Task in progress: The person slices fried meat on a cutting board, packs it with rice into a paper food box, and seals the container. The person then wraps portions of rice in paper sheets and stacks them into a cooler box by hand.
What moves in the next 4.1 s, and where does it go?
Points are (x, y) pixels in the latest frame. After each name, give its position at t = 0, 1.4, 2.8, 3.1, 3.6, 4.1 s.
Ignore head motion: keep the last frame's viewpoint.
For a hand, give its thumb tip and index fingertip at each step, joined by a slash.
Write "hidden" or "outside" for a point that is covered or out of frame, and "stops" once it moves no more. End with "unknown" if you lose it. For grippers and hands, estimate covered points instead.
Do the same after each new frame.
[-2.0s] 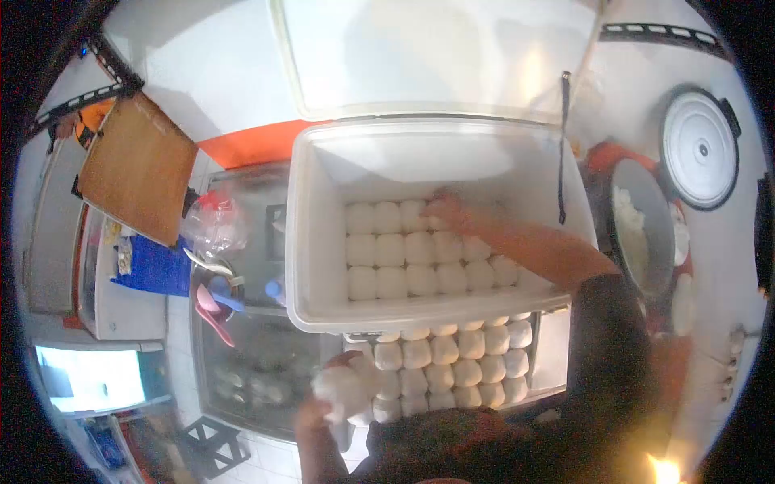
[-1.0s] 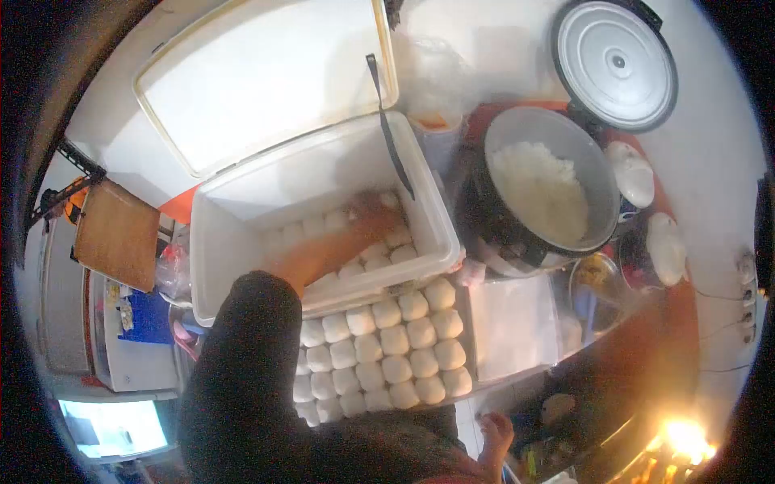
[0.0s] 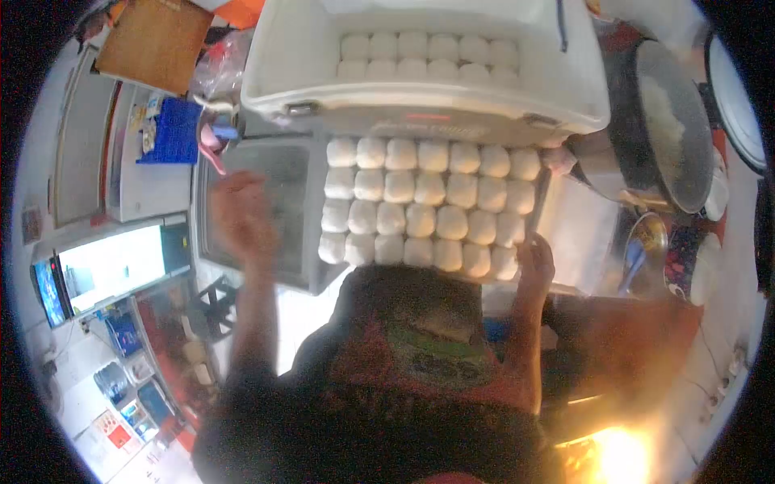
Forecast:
pair of paper-wrapped rice portions: (403, 250) (397, 252) (360, 100) stops
pair of paper-wrapped rice portions: (345, 248) (341, 243) (230, 220) (183, 126) (450, 52) (444, 95)
left hand: (262, 195)/(253, 173) (369, 249)/(338, 228) (217, 209)/(240, 192) (200, 78)/(239, 66) (474, 57)/(432, 49) (468, 106)/(444, 79)
right hand: (525, 246)/(529, 237) (375, 269)/(406, 236) (365, 96)/(382, 83) (361, 41)/(369, 32) (606, 55)/(586, 30) (566, 190)/(559, 174)

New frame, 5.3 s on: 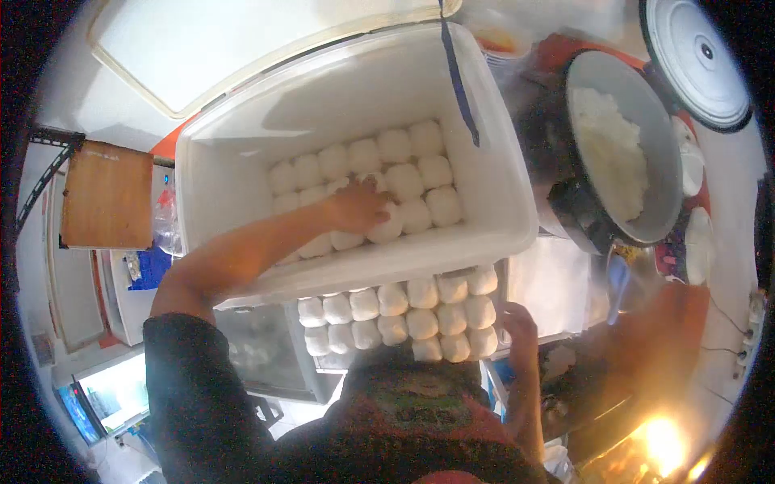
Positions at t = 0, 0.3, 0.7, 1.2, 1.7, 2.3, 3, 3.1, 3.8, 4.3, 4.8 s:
pair of paper-wrapped rice portions: (368, 226) (380, 213) (370, 218) (357, 224) stops
pair of paper-wrapped rice portions: (469, 344) (469, 344) (469, 342) (477, 360) (400, 167) (427, 206) stops
pair of paper-wrapped rice portions: (379, 332) (379, 332) (379, 332) (379, 332) (379, 332) (379, 332) (379, 332) (379, 331) (376, 329) (218, 254) (287, 207)
pair of paper-wrapped rice portions: (328, 340) (328, 340) (328, 340) (328, 340) (328, 340) (328, 340) (326, 334) (326, 335) (326, 350) (328, 348) (301, 370)
left hand: (385, 218)/(391, 200) (381, 218)/(395, 210) (394, 214)/(402, 203) (335, 203)/(343, 180) (194, 407)/(215, 381) (277, 358)/(296, 357) (353, 344)/(322, 327) (353, 344)/(320, 327) (347, 361)/(320, 345) (343, 358)/(322, 341) (294, 377)/(292, 352)
right hand: (501, 320)/(504, 306) (478, 349)/(492, 334) (448, 360)/(472, 337) (470, 386)/(496, 347) (392, 212)/(401, 158) (415, 221)/(424, 197) (387, 350)/(397, 330) (372, 349)/(385, 327) (352, 353)/(369, 325) (196, 302)/(212, 235) (264, 228)/(292, 197)

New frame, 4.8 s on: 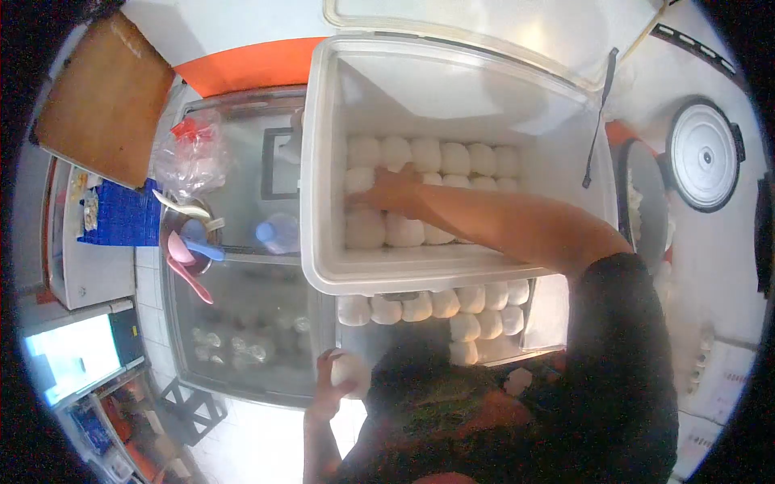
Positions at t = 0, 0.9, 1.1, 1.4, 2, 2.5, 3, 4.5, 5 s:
pair of paper-wrapped rice portions: (350, 374) (476, 171) (463, 181) (458, 186) (453, 191) stops
pair of paper-wrapped rice portions: (501, 322) (501, 322) (501, 322) (501, 322) (503, 317) (530, 330) (522, 145) (508, 186) (508, 186)
pair of paper-wrapped rice portions: (507, 293) (507, 293) (507, 293) (507, 293) (507, 293) (507, 293) (507, 293) (508, 288) (611, 323)
left hand: (356, 383)/(343, 353) (505, 173)/(458, 152) (498, 191)/(455, 164) (486, 202)/(457, 171) (478, 184)/(474, 171) (478, 183)/(472, 174) (478, 198)/(477, 178) (476, 192)/(495, 167) (474, 195)/(494, 169)
right hand: (356, 201)/(383, 175) (617, 326)/(612, 307) (569, 354)/(567, 345) (552, 349)/(550, 341) (487, 333)/(508, 311) (519, 341)/(533, 317) (521, 188)/(529, 146) (489, 303)/(511, 277) (614, 349)/(604, 292)

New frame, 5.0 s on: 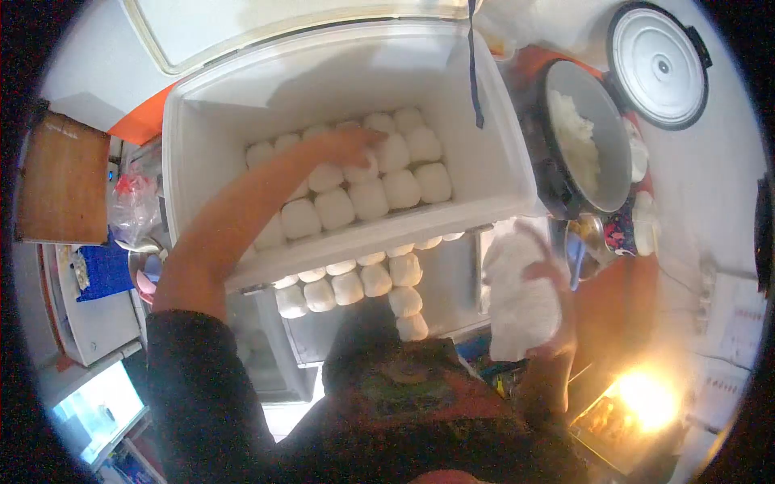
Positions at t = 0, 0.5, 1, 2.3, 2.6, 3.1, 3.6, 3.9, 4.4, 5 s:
pair of paper-wrapped rice portions: (521, 290) (402, 108) (393, 116) stops
pair of paper-wrapped rice portions: (391, 275) (391, 275) (391, 275) (401, 284) (328, 271) (321, 131) (330, 129) stops
pair of paper-wrapped rice portions: (305, 299) (305, 299) (305, 299) (302, 308) (301, 305) (260, 359) (264, 139) (260, 146) (269, 147) (269, 147)
pair of paper-wrapped rice portions: (409, 315) (409, 315) (409, 315) (409, 315) (409, 315) (409, 315) (409, 315) (409, 315) (409, 315) (424, 297)
left hand: (366, 169)/(386, 136) (363, 163)/(377, 145) (329, 135)/(336, 115) (331, 312)/(295, 295) (327, 311)/(296, 296) (263, 369)/(252, 341) (287, 152)/(237, 129) (303, 155)/(261, 123) (303, 139)/(293, 125) (362, 291)/(330, 281)
right hand: (519, 327)/(506, 251) (378, 128)/(394, 111) (397, 116)/(392, 106) (389, 305)/(406, 271) (312, 338)/(319, 225) (291, 157)/(324, 115) (464, 147)/(450, 111) (539, 329)/(534, 314) (448, 309)/(457, 286) (430, 308)/(447, 287)

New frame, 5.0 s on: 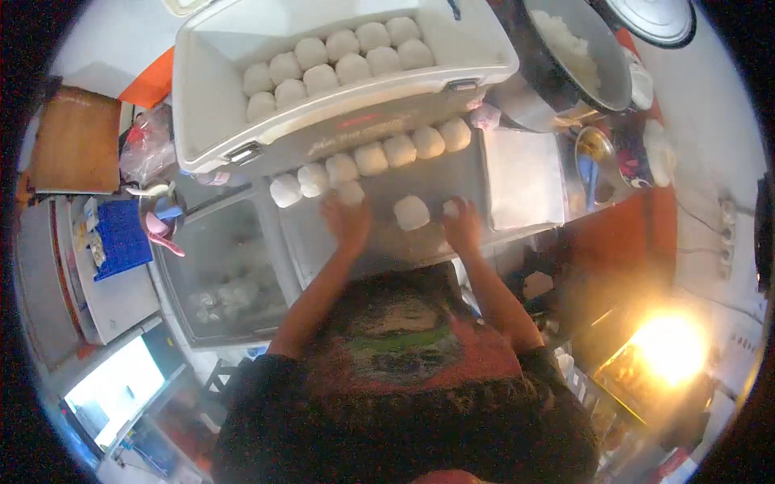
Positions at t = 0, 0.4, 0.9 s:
paper-wrapped rice portion: (349, 195) (306, 222) (295, 211)
pair of paper-wrapped rice portions: (432, 212) (414, 205) (396, 209)
left hand: (365, 201)/(332, 192) (324, 223)/(293, 217) (312, 200)/(276, 188)
right hand: (439, 221)/(455, 199) (388, 222)/(412, 195) (390, 212)/(401, 195)

